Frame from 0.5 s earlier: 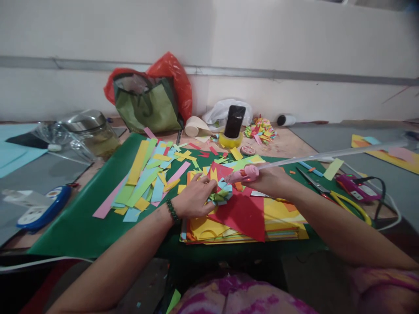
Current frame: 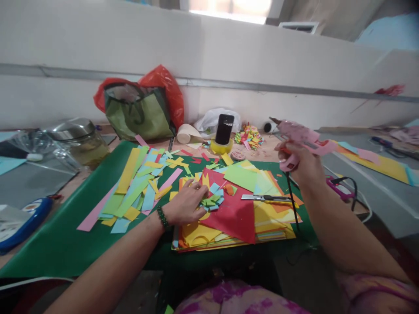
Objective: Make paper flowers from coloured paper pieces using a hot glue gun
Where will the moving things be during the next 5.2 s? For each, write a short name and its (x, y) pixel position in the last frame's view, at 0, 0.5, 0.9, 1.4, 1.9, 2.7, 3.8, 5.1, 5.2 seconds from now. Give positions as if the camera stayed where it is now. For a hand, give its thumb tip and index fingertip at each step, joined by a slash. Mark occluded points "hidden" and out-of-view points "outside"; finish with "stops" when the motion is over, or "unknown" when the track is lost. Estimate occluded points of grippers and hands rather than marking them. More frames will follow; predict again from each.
pink hot glue gun: (298, 140) (284, 156) (278, 163) stops
small green paper disc: (229, 189) (229, 189) (229, 189) (229, 189) (232, 191) (230, 182) (213, 195) stops

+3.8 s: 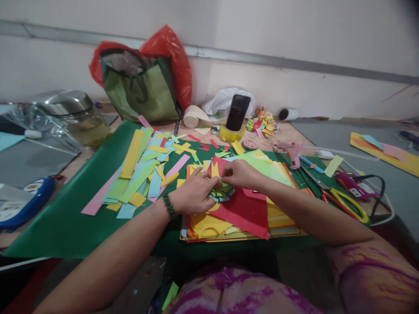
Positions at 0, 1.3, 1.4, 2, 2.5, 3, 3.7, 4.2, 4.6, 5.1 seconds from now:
left hand: (209, 199)/(217, 191) (210, 199)/(217, 194) (210, 199)/(217, 193) (196, 177)/(205, 169) (193, 155)/(188, 158) (175, 150)/(170, 156) (285, 305)/(269, 299) outside/(306, 288) outside/(304, 293) (223, 196)/(228, 185)
right hand: (224, 179)/(224, 182) (235, 165)/(225, 166) (235, 170)/(226, 174) (229, 180)/(221, 186) (245, 178)/(232, 175) (318, 271)/(309, 263) (284, 312)/outside (309, 298)/(302, 301) outside (292, 248)/(289, 243)

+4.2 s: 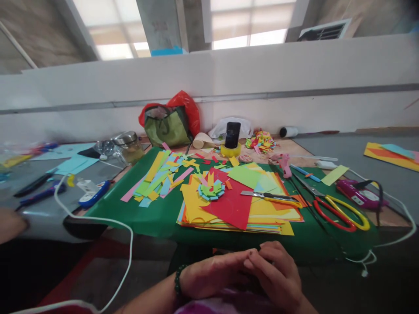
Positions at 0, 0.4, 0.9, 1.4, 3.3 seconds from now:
green and blue paper flower with ribbon tails: (211, 189) (211, 189) (211, 189) (212, 190) (202, 153)
left hand: (230, 260)/(263, 260) (229, 313)/(254, 256) (205, 188)/(210, 181) (209, 185)/(218, 180) unknown
right hand: (253, 256)/(247, 257) (259, 264)/(261, 275) (257, 231)/(253, 226) (266, 241)/(261, 237) (211, 168)/(209, 154)

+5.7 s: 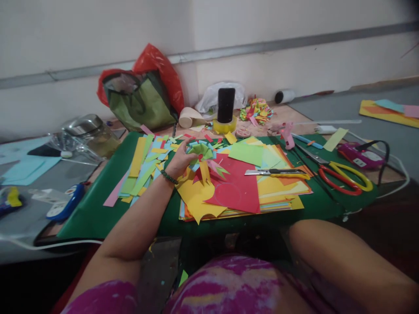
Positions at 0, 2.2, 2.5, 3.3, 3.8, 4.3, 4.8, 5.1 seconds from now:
green and blue paper flower with ribbon tails: (202, 154) (179, 146) (173, 141) (200, 163) (197, 170) stops
left hand: (200, 157)/(196, 138) (184, 149)/(185, 134) (180, 146)/(181, 131) (202, 165)/(203, 144) (200, 152)/(198, 151) (149, 126)/(148, 136) (120, 124)/(128, 136) (129, 121)/(137, 139)

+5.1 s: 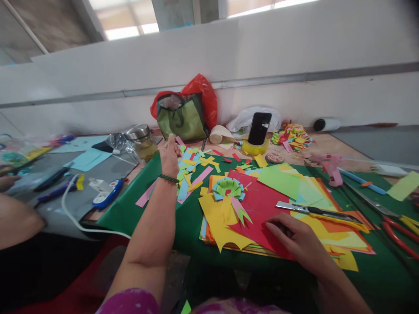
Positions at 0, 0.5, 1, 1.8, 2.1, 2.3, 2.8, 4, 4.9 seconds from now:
left hand: (174, 132)/(176, 148) (211, 160)/(207, 156) (202, 147)/(197, 145) (209, 152)/(204, 159) (214, 154)/(214, 174) (219, 194)/(233, 212) (201, 150)/(220, 154) (190, 148)/(212, 193) (182, 142)/(212, 180)
right hand: (266, 222)/(265, 227) (266, 222)/(264, 227) (267, 223)/(264, 227) (267, 222)/(264, 227) (275, 220)/(271, 223) (287, 212)/(277, 199) (290, 289)/(282, 293) (233, 199)/(232, 202) (238, 199)/(240, 206)

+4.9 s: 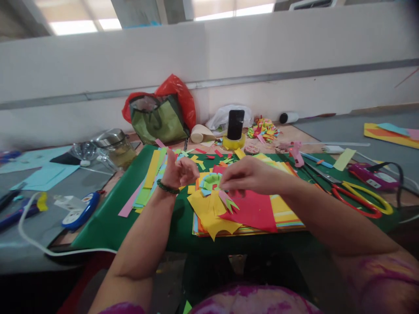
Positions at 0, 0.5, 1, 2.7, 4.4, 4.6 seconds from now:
left hand: (162, 143)/(198, 177) (158, 134)/(180, 143) (199, 153)/(197, 151) (173, 146)/(171, 144) (140, 148)/(142, 147) (148, 147)/(150, 146)

